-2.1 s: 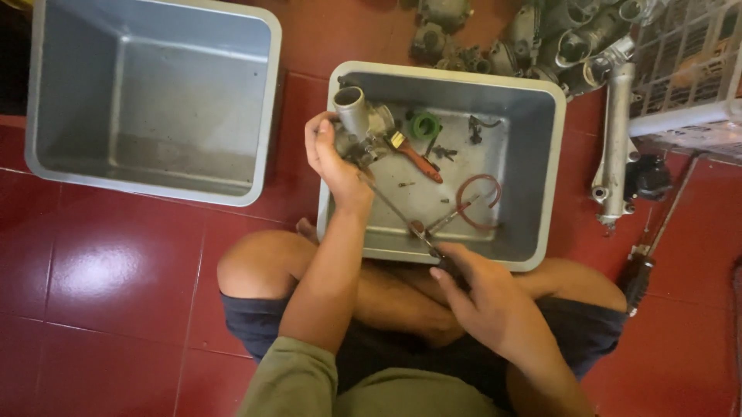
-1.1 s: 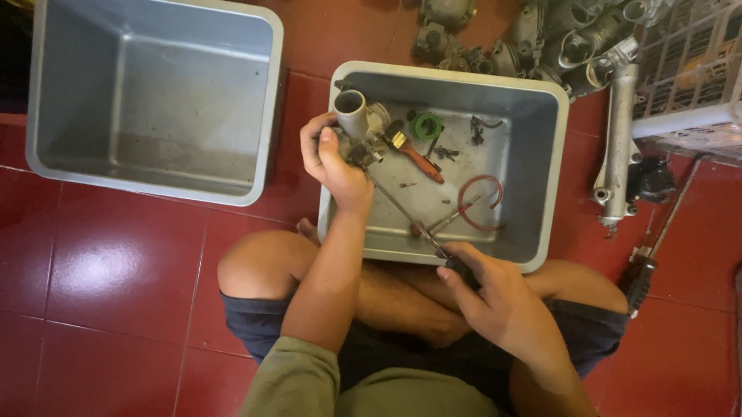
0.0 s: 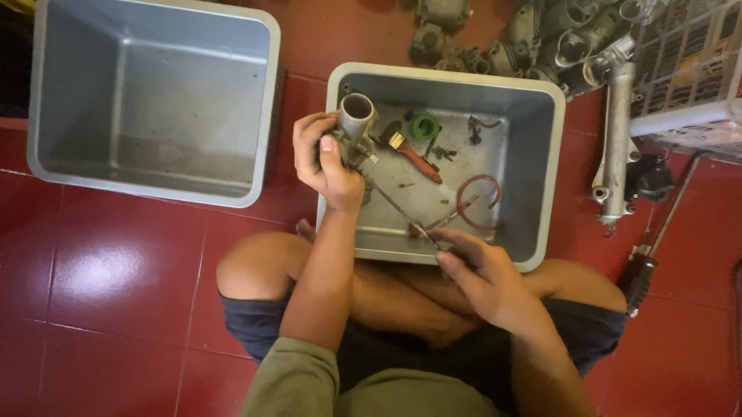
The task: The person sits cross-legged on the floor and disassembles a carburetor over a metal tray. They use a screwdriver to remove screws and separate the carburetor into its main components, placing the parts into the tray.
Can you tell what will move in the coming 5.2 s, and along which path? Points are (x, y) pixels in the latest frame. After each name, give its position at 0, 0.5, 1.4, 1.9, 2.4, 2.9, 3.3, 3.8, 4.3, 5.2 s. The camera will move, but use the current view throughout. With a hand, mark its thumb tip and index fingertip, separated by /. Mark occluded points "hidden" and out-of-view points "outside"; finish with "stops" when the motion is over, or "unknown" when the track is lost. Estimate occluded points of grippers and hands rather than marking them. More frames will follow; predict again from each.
metal carburetor body: (355, 134) (373, 128) (433, 159) (430, 169) (424, 162) (436, 173) (423, 149) (416, 143) (406, 149) (415, 155)
long black-handled screwdriver: (419, 228) (437, 215) (461, 186) stops
small red screwdriver: (451, 215) (451, 215) (449, 218) (486, 178) (502, 164) (495, 172) (490, 177) (479, 182) (479, 190) (471, 195)
left hand: (329, 137)/(342, 126) (348, 110)/(352, 111) (418, 124)/(431, 132) (399, 132)/(426, 139) (392, 126)/(432, 138) (408, 136)/(448, 152) (394, 122)/(411, 120) (385, 111)/(415, 129) (387, 125)/(408, 137) (395, 129)/(416, 139)
right hand: (443, 260)/(432, 240) (456, 243)/(448, 221) (464, 204)/(469, 210) (472, 170)/(472, 166) (511, 175)/(512, 166) (463, 180)/(464, 169) (495, 179)/(490, 167) (474, 184)/(476, 170) (473, 201)/(478, 177) (452, 156)/(459, 158)

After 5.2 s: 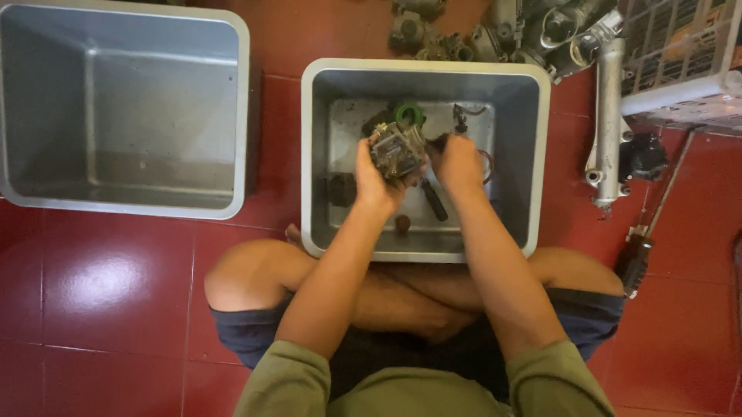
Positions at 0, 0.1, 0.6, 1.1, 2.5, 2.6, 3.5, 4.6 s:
metal carburetor body: (397, 153) (398, 153) (394, 150) (393, 143) (407, 150) (407, 151) (416, 152) (418, 155)
left hand: (373, 128)/(397, 137) (375, 128)/(399, 136) (371, 131)/(398, 137) (363, 129)/(394, 131) (386, 127)/(387, 125) (387, 128)/(385, 126) (414, 144)/(401, 116) (414, 148)/(407, 119)
right hand: (436, 151)/(443, 152) (433, 150)/(444, 153) (447, 166)/(445, 162) (446, 177)/(450, 168) (435, 180)/(444, 176) (436, 180)/(444, 176) (443, 177)/(446, 166) (433, 187)/(435, 175)

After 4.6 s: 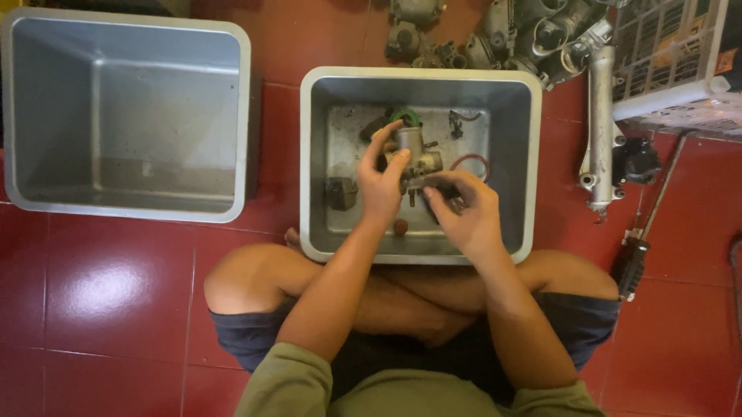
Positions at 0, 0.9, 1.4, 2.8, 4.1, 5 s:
metal carburetor body: (413, 159) (405, 160) (398, 156) (364, 143) (364, 123) (404, 154)
carburetor float bowl: (341, 193) (341, 193) (341, 193) (341, 193) (388, 177) (464, 163)
left hand: (408, 152)/(402, 123) (373, 122)/(403, 134) (374, 133)/(395, 145) (334, 138)/(360, 143) (337, 117)/(351, 120) (382, 140)/(380, 132)
right hand: (427, 190)/(429, 178) (429, 180)/(440, 175) (423, 188)/(432, 181) (425, 196)/(424, 190) (371, 202)/(388, 149) (428, 202)/(465, 146)

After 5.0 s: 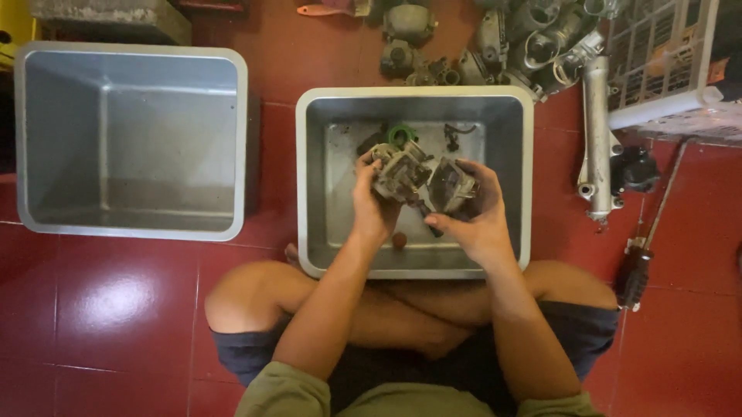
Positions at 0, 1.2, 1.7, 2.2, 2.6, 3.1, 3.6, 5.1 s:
metal carburetor body: (400, 173) (402, 169) (388, 164) (402, 165) (403, 166) (402, 166) (396, 170) (399, 181)
left hand: (377, 160)/(375, 151) (390, 168)/(376, 157) (376, 169)/(364, 151) (401, 181)/(382, 155) (408, 168)/(378, 144) (409, 176)/(388, 148) (403, 198)/(386, 161) (393, 202)/(374, 174)
right hand: (423, 220)/(459, 165) (444, 179)/(447, 168) (436, 206)/(442, 180) (436, 181)/(447, 180) (439, 177)/(456, 185) (439, 180)/(457, 182) (423, 215)/(450, 170) (421, 226)/(439, 171)

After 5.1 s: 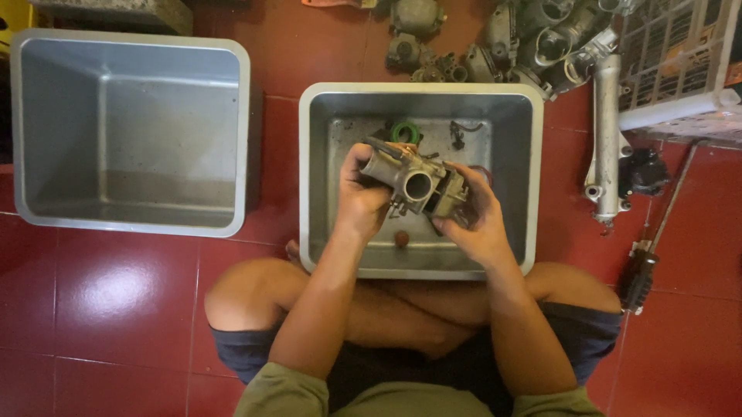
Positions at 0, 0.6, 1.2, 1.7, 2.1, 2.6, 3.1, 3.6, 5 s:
metal carburetor body: (405, 177) (408, 178) (425, 163) (426, 174) (408, 171) (418, 167) (435, 160) (419, 179) (425, 174)
carburetor float bowl: (449, 195) (444, 194) (451, 181) (435, 196) (399, 181) (418, 196) (425, 195) (399, 205) (427, 183)
left hand: (398, 199)/(379, 170) (401, 197)/(383, 168) (416, 179)/(399, 145) (431, 170)/(414, 135) (372, 142)/(409, 150) (414, 189)/(410, 127) (420, 190)/(415, 127) (357, 147)/(414, 139) (413, 152)/(404, 151)
right hand: (426, 223)/(445, 167) (425, 223)/(445, 168) (459, 193)/(467, 156) (428, 202)/(453, 180) (431, 197)/(453, 172) (440, 198)/(443, 168) (451, 193)/(467, 156) (417, 213)/(446, 177) (458, 167)/(450, 164)

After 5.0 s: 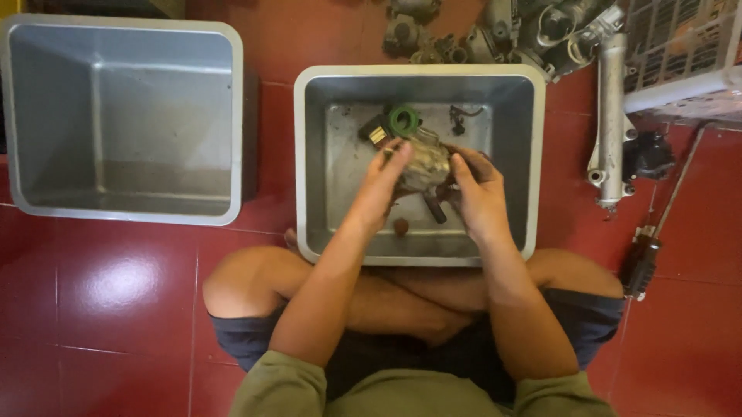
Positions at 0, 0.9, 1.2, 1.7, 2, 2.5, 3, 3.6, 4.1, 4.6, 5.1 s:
metal carburetor body: (422, 162) (358, 136) (385, 140) (400, 148) (417, 162) (419, 164) (418, 171) (412, 175) stops
carburetor float bowl: (424, 171) (352, 139) (378, 148) (397, 158) (414, 170) (417, 172) (413, 172) (413, 170) (413, 167) stops
small dark screw: hidden hidden hidden (445, 154) (451, 166) (456, 162) (446, 166) (439, 176) stops
left hand: (409, 139)/(401, 139) (315, 115)/(355, 122) (347, 115)/(385, 128) (379, 135)/(386, 129) (398, 140)/(398, 138) (404, 135)/(403, 133) (400, 132)/(414, 154) (401, 137)/(406, 169) stops
right hand: (456, 155)/(448, 152) (450, 175)/(448, 166) (442, 167)/(439, 164) (450, 158)/(450, 149) (455, 169)/(459, 165) (462, 166)/(463, 164) (451, 170)/(452, 164) (444, 179)/(445, 175) (443, 178)/(443, 173) (442, 185)/(445, 178) (445, 185)/(441, 176)

